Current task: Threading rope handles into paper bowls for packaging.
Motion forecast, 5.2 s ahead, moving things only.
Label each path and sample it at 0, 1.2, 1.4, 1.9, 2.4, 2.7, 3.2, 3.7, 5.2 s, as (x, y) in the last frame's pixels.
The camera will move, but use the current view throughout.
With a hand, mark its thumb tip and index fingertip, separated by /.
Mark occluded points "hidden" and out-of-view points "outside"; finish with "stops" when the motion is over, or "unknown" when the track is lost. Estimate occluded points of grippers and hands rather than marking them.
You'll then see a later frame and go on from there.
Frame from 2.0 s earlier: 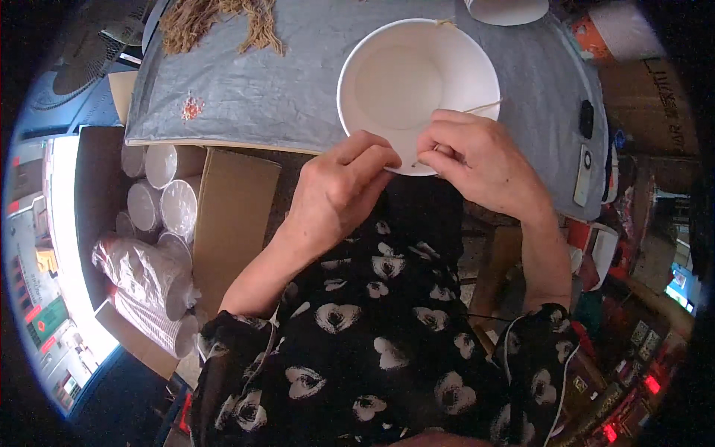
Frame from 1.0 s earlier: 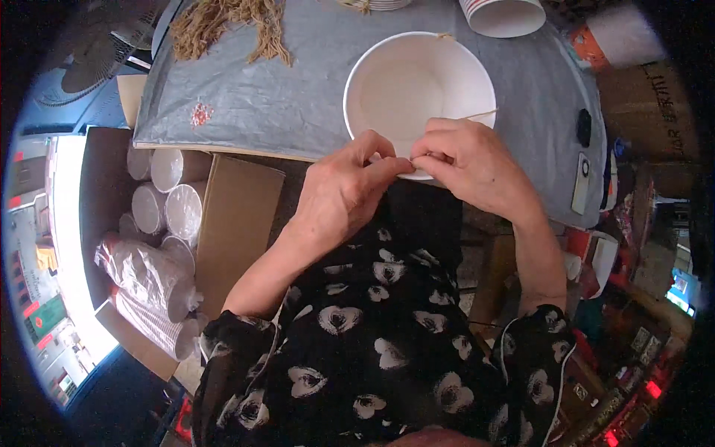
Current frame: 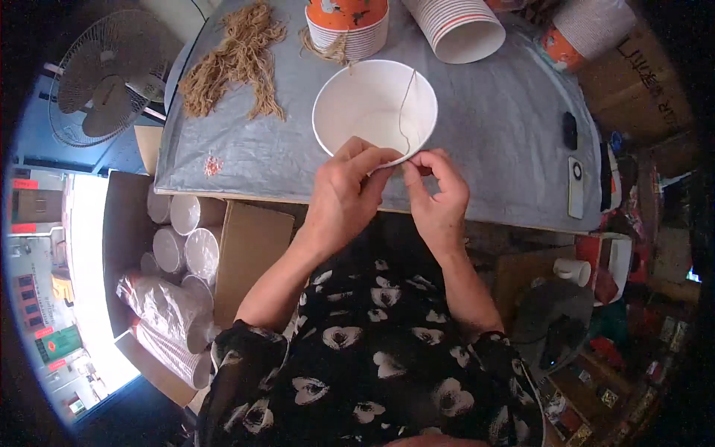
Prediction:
orange paper bowl with white inside: (374, 111) (357, 94) (357, 94) (357, 83) (358, 130) (341, 111) (358, 65) (365, 75) (362, 83)
piece of jute twine: (402, 121) (368, 147) (393, 166) (385, 115) (359, 160) (379, 145) (387, 84) (373, 95) (372, 100)
left hand: (384, 172)/(393, 158) (409, 202)/(411, 196) (382, 161)/(385, 152) (384, 129)/(384, 129) (374, 104)/(390, 101) (373, 125)/(394, 151) (372, 87)/(387, 98) (359, 104)/(371, 110) (366, 110)/(364, 100)
right hand: (405, 165)/(412, 160) (429, 199)/(426, 199) (437, 202)/(434, 204) (434, 200)/(436, 194) (420, 186)/(425, 182) (394, 122)/(393, 123) (397, 69)/(401, 75) (386, 70)/(385, 80) (371, 90)/(371, 99)

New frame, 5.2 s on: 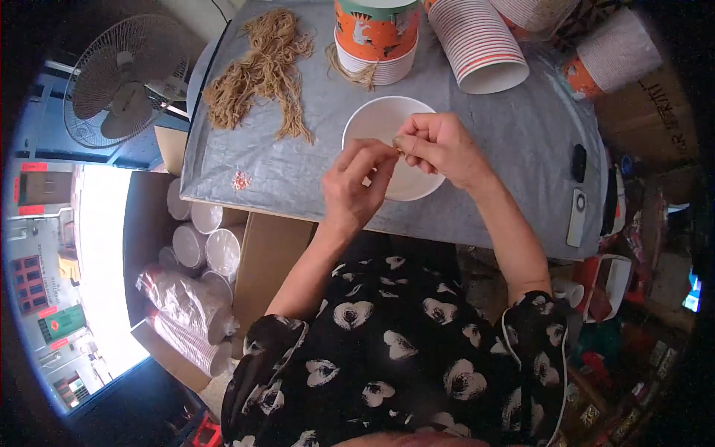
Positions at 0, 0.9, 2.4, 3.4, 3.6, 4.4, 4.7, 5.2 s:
orange paper bowl with white inside: (391, 136) (387, 134) (397, 153) stops
piece of jute twine: (398, 148) (405, 153) (409, 161) (412, 167) (413, 166) stops
left hand: (392, 157)/(391, 150) (397, 158)/(397, 152) (402, 163)/(404, 158) (404, 168)/(400, 164) (406, 170)/(401, 165) (406, 169)/(397, 147) stops
right hand: (398, 138)/(397, 144) (408, 165)/(412, 154) (417, 154)/(410, 156) (426, 161)/(418, 157) (420, 162)/(416, 162) (424, 158)/(418, 164) (420, 160)/(419, 164) (426, 158)/(418, 161)

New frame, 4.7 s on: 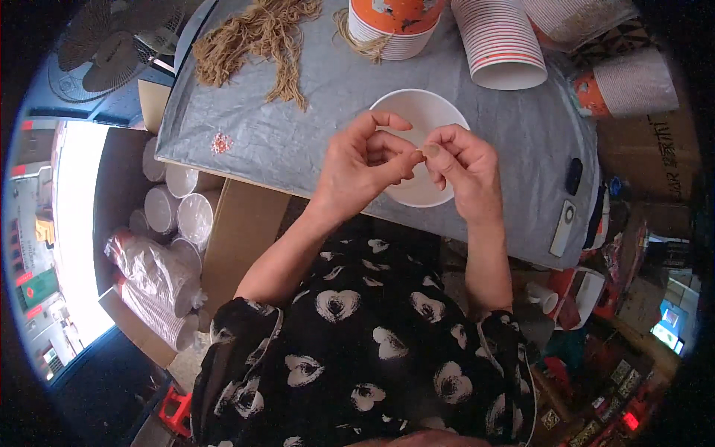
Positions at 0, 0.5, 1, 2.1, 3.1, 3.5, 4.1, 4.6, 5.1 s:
orange paper bowl with white inside: (417, 137) (417, 137) (417, 137) (417, 137) (424, 162) (427, 171) (420, 157) (453, 120) (502, 77)
piece of jute twine: (421, 151) (423, 149) (420, 150) (422, 151) (429, 137) (423, 137) (440, 124) (395, 79) (374, 61)
left hand: (414, 157)/(403, 127) (412, 154)/(408, 128) (408, 147)/(410, 145) (408, 154)/(411, 127) (424, 144)/(422, 143) (400, 152)/(395, 148) (384, 194)/(388, 178) (374, 138)/(383, 134) (385, 72)/(397, 59)
right hand: (428, 145)/(424, 149) (435, 144)/(424, 146) (432, 145)/(426, 146) (441, 140)/(433, 141) (434, 130)/(431, 130) (453, 126)/(452, 123) (497, 67)/(492, 65) (540, 170)/(530, 106) (561, 137)/(563, 71)

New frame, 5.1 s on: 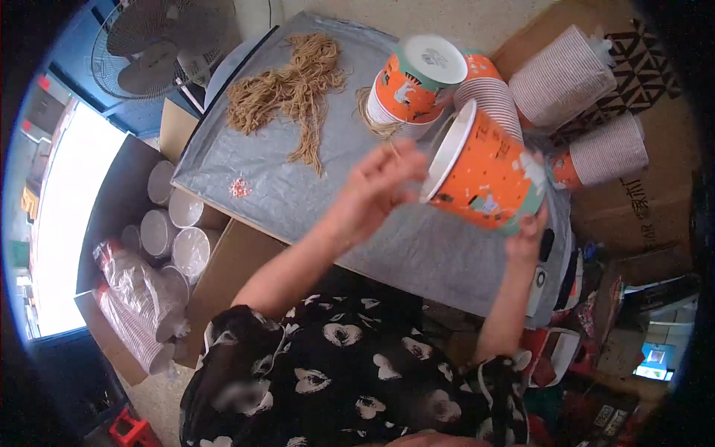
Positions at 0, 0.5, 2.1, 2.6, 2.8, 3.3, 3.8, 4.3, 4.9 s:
orange paper bowl with white inside: (485, 170) (470, 48) (419, 83) (417, 86) (418, 89) (422, 88) (402, 75) (384, 151) (398, 143)
piece of jute twine: (394, 150) (390, 75) (367, 123) (370, 128) (373, 128) hidden hidden hidden hidden
stack of orange paper bowls with twine handles: (412, 85) (412, 85) (412, 85) (412, 85) (412, 85) (412, 85) (413, 105) (404, 190) (416, 180)
left hand: (402, 160)/(410, 149) (360, 41)/(367, 41) (358, 103)/(360, 108) (358, 104)/(357, 108) (359, 105)/(358, 109) (372, 97)/(355, 82) (376, 94)/(366, 91) (380, 192)/(354, 185) (398, 193)/(401, 161)
right hand: (526, 211)/(535, 156) (530, 68)/outside (397, 71)/(422, 21) (397, 73)/(421, 25) (396, 74)/(421, 25) (421, 49)/(450, 23) (446, 109)/(442, 89) (458, 217)/(452, 176) (441, 219)/(450, 189)

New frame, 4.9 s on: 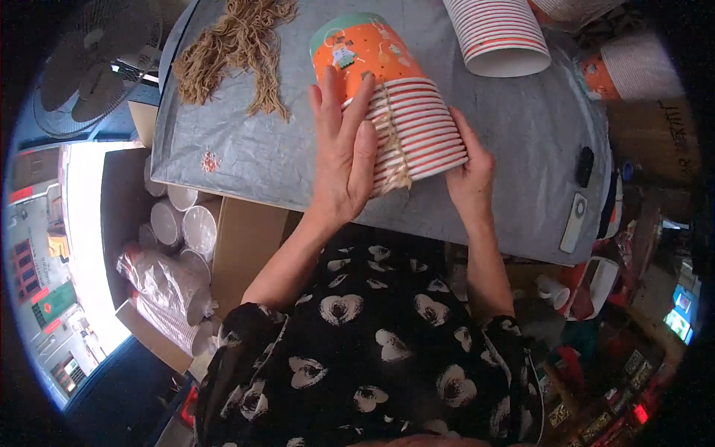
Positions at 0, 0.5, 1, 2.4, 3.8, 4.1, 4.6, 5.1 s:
orange paper bowl with white inside: (363, 58) (365, 62) (364, 63) (366, 59) outside outside outside outside
stack of orange paper bowls with twine handles: (389, 105) (387, 115) (388, 115) (389, 114) outside outside outside outside
left hand: (369, 127)/(367, 83) (365, 140)/(360, 102) (364, 144)/(357, 105) (376, 103)/(350, 54) outside outside (351, 29)/outside (361, 48)/outside
right hand: (448, 145)/(453, 106) (436, 149)/(451, 113) (436, 148)/(451, 113) (438, 134)/(450, 100) (423, 31)/outside outside outside outside

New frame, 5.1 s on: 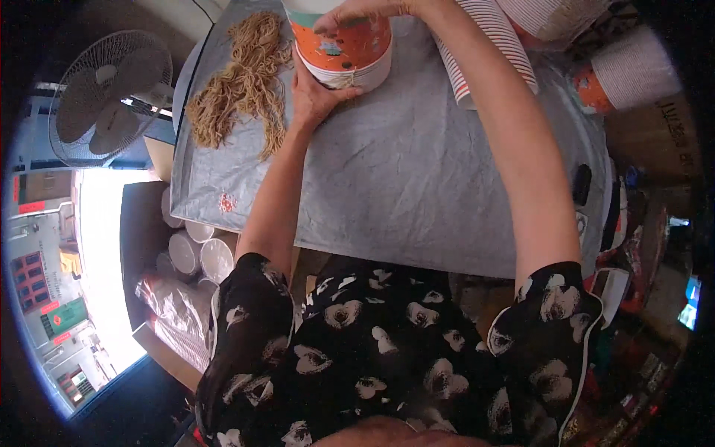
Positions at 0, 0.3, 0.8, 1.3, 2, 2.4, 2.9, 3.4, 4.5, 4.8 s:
orange paper bowl with white inside: (341, 31) (335, 39) (336, 39) (336, 39) (332, 40) (332, 41) (332, 41) (332, 41) (372, 17) (357, 10)
stack of orange paper bowls with twine handles: (345, 48) (338, 54) (340, 55) (340, 56) (336, 57) (336, 60) (336, 60) (336, 60) (367, 36) (358, 29)
left hand: (356, 93)/(294, 46) (359, 90)/(300, 45) (360, 88)/(307, 44) (356, 75)/(293, 37) (364, 84)/(296, 38) (298, 109)/(281, 88) (349, 88)/(348, 82) (353, 94)/(303, 64) (367, 15)/outside outside
right hand: (312, 36)/outside (317, 28)/outside (317, 28)/outside (317, 29)/outside (317, 33)/outside (381, 59)/(403, 16) (415, 157)/(411, 145) (414, 159)/(411, 149) (434, 119)/(425, 111) (392, 74)/(383, 63)

